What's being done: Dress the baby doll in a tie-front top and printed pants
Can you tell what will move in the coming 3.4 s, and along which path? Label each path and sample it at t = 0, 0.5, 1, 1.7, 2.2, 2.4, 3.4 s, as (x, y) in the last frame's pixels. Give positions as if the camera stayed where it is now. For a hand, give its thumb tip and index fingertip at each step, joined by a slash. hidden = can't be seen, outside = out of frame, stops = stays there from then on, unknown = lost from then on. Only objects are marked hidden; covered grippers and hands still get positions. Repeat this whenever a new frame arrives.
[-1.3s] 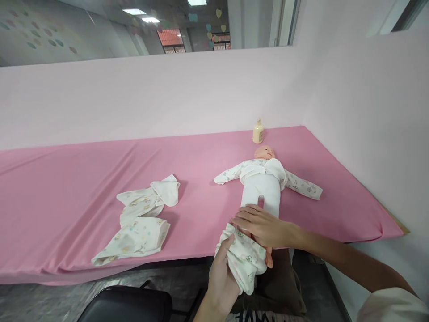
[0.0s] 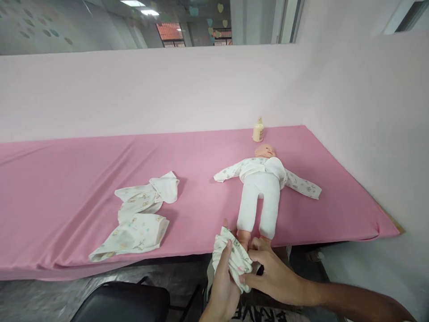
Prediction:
white printed baby pants: (233, 257) (243, 240) (245, 234) (245, 226) (252, 225) (246, 232) (251, 239)
left hand: (229, 239)/(226, 225) (244, 246)/(245, 229) (246, 255)/(242, 246) (241, 247)/(233, 233) (257, 230)/(260, 211) (270, 226)/(266, 215) (240, 205)/(235, 200)
right hand: (242, 281)/(244, 277) (257, 233)/(259, 234) (260, 219)/(260, 215) (255, 207)/(253, 198) (267, 258)/(266, 252) (251, 264)/(248, 249) (263, 230)/(258, 214)

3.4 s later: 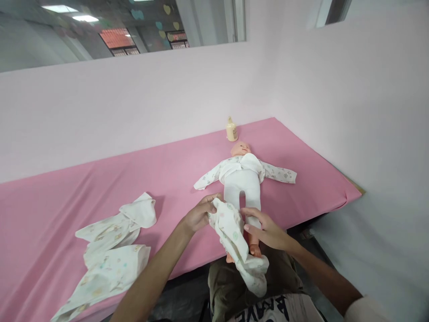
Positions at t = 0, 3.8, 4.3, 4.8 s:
white printed baby pants: (236, 241) hidden (258, 228) (259, 223)

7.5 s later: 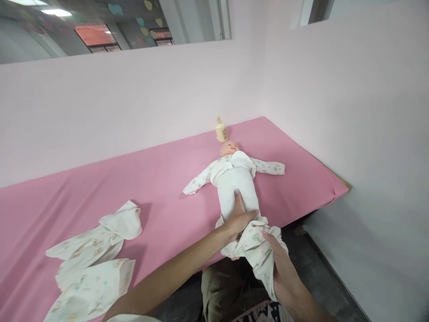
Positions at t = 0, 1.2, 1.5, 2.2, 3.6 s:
white printed baby pants: (256, 246) (258, 241) (253, 231) (248, 226) (244, 226)
right hand: (263, 230)/(257, 225) (267, 236)/(259, 231) (266, 261)/(262, 245) (258, 247)/(262, 228) (258, 200)/(260, 203)

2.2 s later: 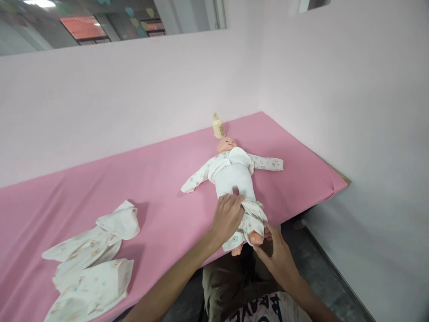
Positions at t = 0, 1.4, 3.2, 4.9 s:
white printed baby pants: (247, 224) (243, 223) (240, 208) (241, 208)
left hand: (238, 207)/(245, 202) (220, 222)/(213, 222) (221, 191)/(222, 187) unknown
right hand: (257, 244)/(261, 225) (257, 197)/(259, 200) unknown

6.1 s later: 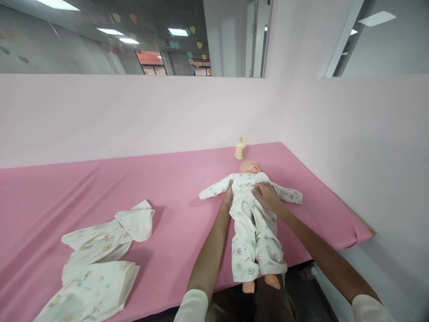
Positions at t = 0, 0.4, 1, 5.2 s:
right hand: (254, 189)/(254, 191) (265, 192)/(265, 194) (267, 185)/(266, 188) (236, 191)/(241, 189)

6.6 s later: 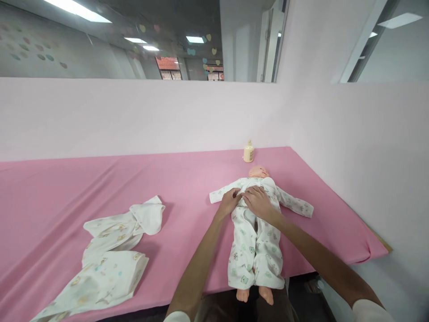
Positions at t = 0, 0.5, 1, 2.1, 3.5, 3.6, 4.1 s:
left hand: (244, 193)/(243, 195) (236, 186)/(238, 191) (239, 191)/(234, 198) (237, 213)/(239, 211) (256, 210)/(256, 203) (246, 210)/(246, 203) (243, 214)/(244, 212)
right hand: (245, 196)/(243, 197) (245, 199)/(245, 198) (241, 205)/(241, 208) (278, 206)/(276, 198) (282, 218)/(285, 223) (281, 216)/(285, 225) (282, 224)/(284, 227)

